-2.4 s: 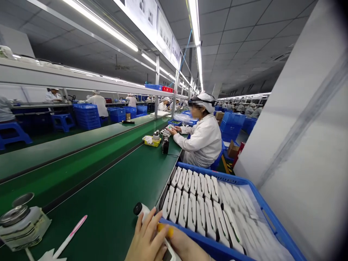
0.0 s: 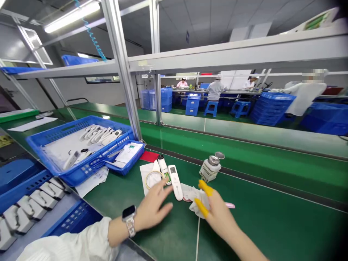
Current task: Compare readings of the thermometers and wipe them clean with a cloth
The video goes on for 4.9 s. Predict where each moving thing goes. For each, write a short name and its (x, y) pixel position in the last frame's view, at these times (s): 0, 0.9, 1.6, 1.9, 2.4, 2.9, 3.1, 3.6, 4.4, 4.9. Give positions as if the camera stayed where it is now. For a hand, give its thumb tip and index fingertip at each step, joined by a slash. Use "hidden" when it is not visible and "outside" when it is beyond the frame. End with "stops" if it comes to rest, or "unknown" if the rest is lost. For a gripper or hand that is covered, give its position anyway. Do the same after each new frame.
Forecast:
white infrared thermometer: (164, 170) (197, 173) (211, 175) (223, 176) (216, 174) (218, 178) (219, 178) (225, 175) (221, 175) (136, 134)
white infrared thermometer: (175, 182) (210, 176) (220, 178) (238, 180) (232, 182) (234, 189) (235, 185) (244, 184) (240, 182) (265, 197)
left hand: (169, 207)/(173, 188) (200, 151)/(200, 149) (217, 157)/(212, 151) (224, 169)/(227, 167) (224, 162)/(225, 161) (216, 156)/(239, 167) (216, 156)/(239, 168) (235, 174)/(238, 171) (229, 176)/(229, 164) (138, 131)/(137, 121)
right hand: (200, 199)/(201, 185) (211, 183)/(207, 178) (216, 187)/(218, 178) (229, 193)/(234, 184) (228, 197)/(226, 189) (232, 207)/(235, 199) (229, 201)/(230, 192) (226, 193)/(233, 186) (225, 192)/(227, 188) (262, 205)/(262, 205)

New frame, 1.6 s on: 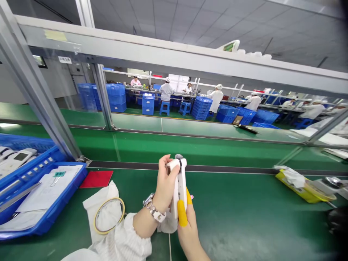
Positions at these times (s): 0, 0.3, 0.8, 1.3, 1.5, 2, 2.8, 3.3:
white infrared thermometer: (175, 188) (186, 187) (180, 188) (182, 192) (182, 192) (188, 188) (185, 188) (24, 178)
white infrared thermometer: (183, 188) (198, 185) (194, 188) (194, 191) (196, 191) (204, 190) (200, 189) (213, 185)
left hand: (177, 165)/(172, 158) (186, 178)/(187, 173) (185, 172)/(185, 168) (177, 165)/(197, 171) (177, 166)/(197, 172) (196, 183)/(197, 176) (191, 186)/(189, 170) (38, 166)/(33, 144)
right hand: (180, 200)/(180, 184) (192, 200)/(194, 186) (191, 205)/(188, 194) (195, 210)/(195, 198) (193, 209)/(192, 195) (190, 203)/(194, 191) (189, 204)/(190, 195) (212, 192)/(211, 190)

